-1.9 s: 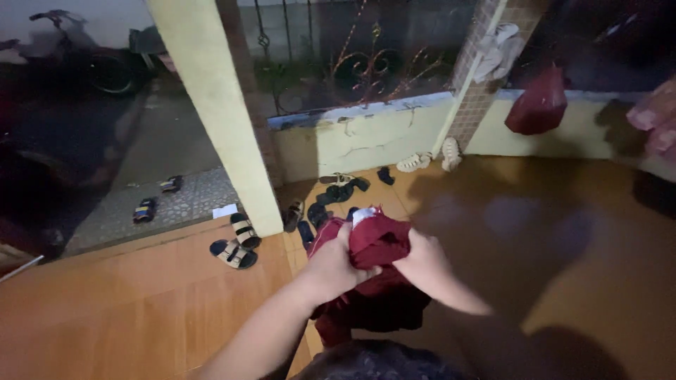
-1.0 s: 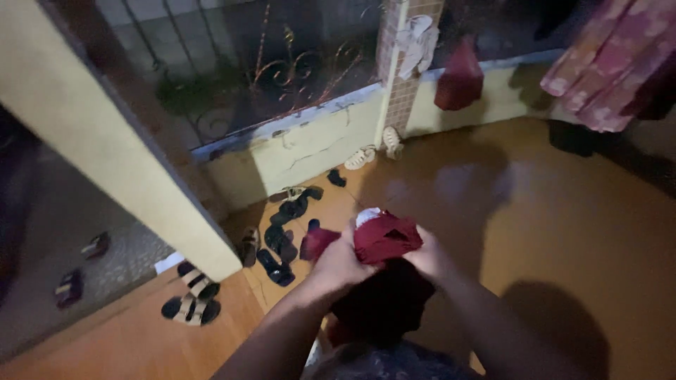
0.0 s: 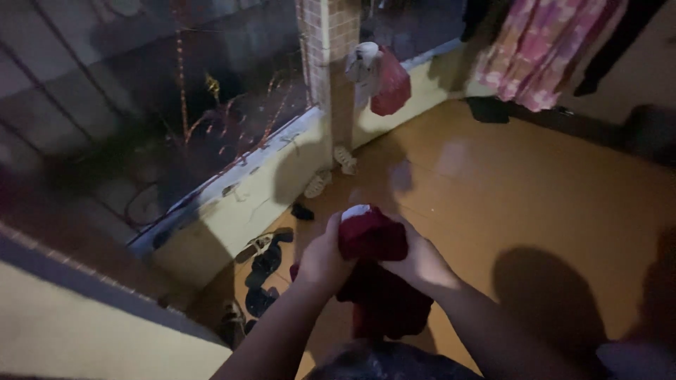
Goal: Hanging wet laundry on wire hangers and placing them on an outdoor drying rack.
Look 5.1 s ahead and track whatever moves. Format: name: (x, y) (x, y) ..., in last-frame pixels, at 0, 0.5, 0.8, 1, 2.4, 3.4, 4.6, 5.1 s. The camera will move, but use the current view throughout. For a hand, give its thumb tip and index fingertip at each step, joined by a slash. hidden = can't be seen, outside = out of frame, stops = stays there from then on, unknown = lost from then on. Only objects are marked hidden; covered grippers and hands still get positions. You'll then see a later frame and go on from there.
maroon trousers: (377, 262) (414, 270) (441, 262) (458, 252) (551, 240) (491, 249) (385, 364) outside
left hand: (364, 250)/(345, 217) (410, 273)/(407, 237) (431, 254)/(416, 206) (457, 239)/(432, 194) (598, 240)/(609, 225) (486, 247)/(472, 240) (377, 369)/(364, 335) outside/(344, 376)
right hand: (373, 259)/(387, 216) (419, 261)/(427, 240) (447, 254)/(463, 220) (459, 259)/(472, 237) (542, 234)/(540, 227) (482, 213)/(467, 196) (416, 320)/(415, 323) (397, 343)/(391, 331)

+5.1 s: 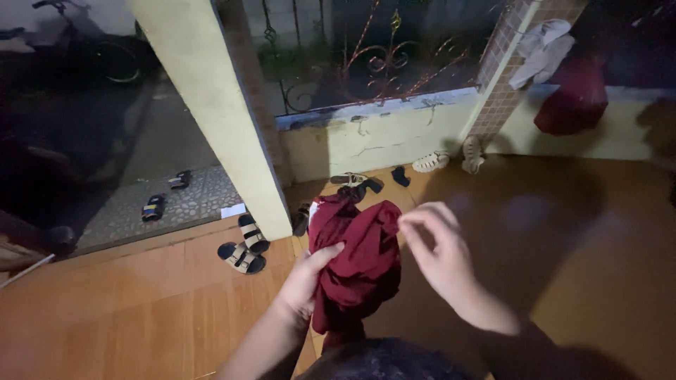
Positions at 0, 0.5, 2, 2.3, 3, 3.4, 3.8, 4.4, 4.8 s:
maroon trousers: (355, 259) (346, 271) (349, 229) (342, 266) (418, 260) (413, 258) (413, 266) (355, 280) (390, 272)
left hand: (343, 247)/(351, 236) (340, 254)/(345, 241) (264, 197)/(274, 203) (383, 239)/(382, 251) (379, 282)/(374, 267) (321, 232)/(318, 226) (359, 234)/(355, 213) (373, 263)/(381, 211) (400, 272)/(395, 256)
right hand: (399, 233)/(400, 224) (373, 268)/(365, 261) (618, 212)/(622, 228) (400, 257)/(405, 200) (439, 215)/(442, 198) (518, 210)/(524, 197) (504, 235)/(504, 220) (407, 239)/(400, 234) (411, 221)/(402, 211)

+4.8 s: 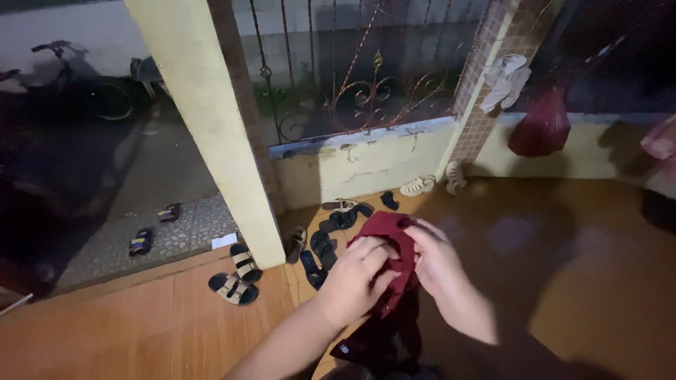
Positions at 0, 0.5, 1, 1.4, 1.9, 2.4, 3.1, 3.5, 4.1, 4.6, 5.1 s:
maroon trousers: (389, 274) (382, 273) (400, 156) (426, 104) (435, 95) (443, 94) (436, 93) (436, 95) (424, 96) (423, 114) (424, 156)
silver wire hanger: hidden hidden hidden hidden hidden hidden hidden hidden hidden (455, 5) (416, 98)
teal wire hanger: hidden hidden hidden hidden hidden hidden hidden hidden hidden (420, 18) (398, 98)
left hand: (399, 271)/(393, 257) (393, 202)/(388, 205) (409, 68)/(411, 68) (423, 18)/(420, 21) (434, 12)/(429, 17) (446, 12)/(439, 15) (434, 18)/(429, 23) (436, 20)/(430, 24) (418, 28)/(413, 33) (421, 37)/(406, 44) (420, 88)/(418, 98)
right hand: (404, 228)/(396, 219) (425, 203)/(419, 204) (532, 64)/(526, 64) outside outside outside outside outside outside outside (420, 109)/(422, 116)

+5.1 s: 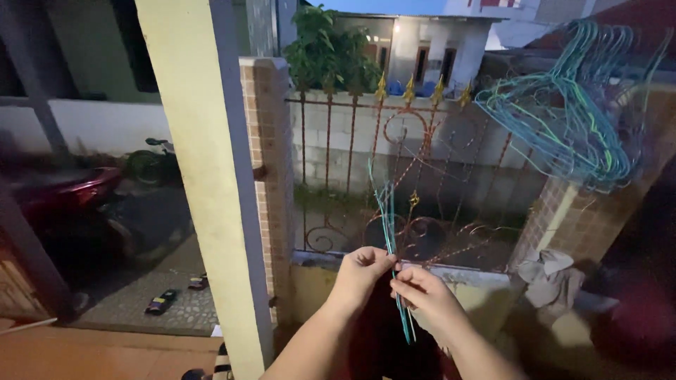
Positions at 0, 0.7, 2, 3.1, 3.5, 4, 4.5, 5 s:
maroon trousers: (378, 343) (331, 349) (299, 259) (358, 199) (314, 266) (226, 308) (161, 323) (172, 345)
silver wire hanger: (395, 264) (363, 283) (425, 168) (463, 182) (413, 227) (342, 279) (291, 286) (247, 275)
teal wire hanger: (391, 253) (398, 274) (333, 176) (350, 82) (422, 88) (422, 88) (422, 88) hidden
left hand: (395, 257)/(387, 268) (333, 275)/(333, 287) (291, 177)/(296, 182) (337, 86)/(340, 100) (298, 203)/(306, 197) (223, 238)/(232, 238) (166, 253)/(167, 257) (173, 268)/(174, 271)
right hand: (396, 279)/(398, 287) (353, 261)/(349, 267) (446, 170)/(440, 156) (463, 179)/(463, 167) (431, 230)/(426, 225) (362, 263)/(359, 272) (311, 277)/(311, 288) (273, 262)/(271, 267)

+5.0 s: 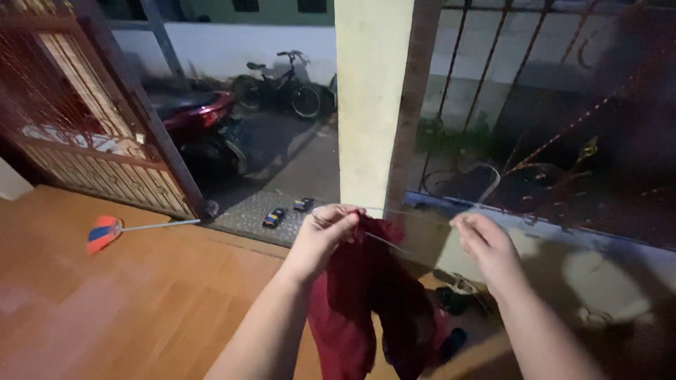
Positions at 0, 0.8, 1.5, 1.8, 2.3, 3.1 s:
maroon trousers: (364, 296) (326, 286) (309, 313) (327, 322) (381, 318) outside
silver wire hanger: (433, 234) (380, 208) (310, 236) (319, 238) (392, 233) (645, 330)
left hand: (357, 217)/(356, 219) (288, 217)/(290, 212) (222, 265)/(224, 260) (231, 265)/(232, 259) (301, 237)/(303, 238) (508, 269)/(510, 268)
right hand: (458, 223)/(452, 226) (400, 303)/(397, 277) (408, 261)/(410, 251) (436, 267)/(435, 246) (538, 302)/(562, 269) outside

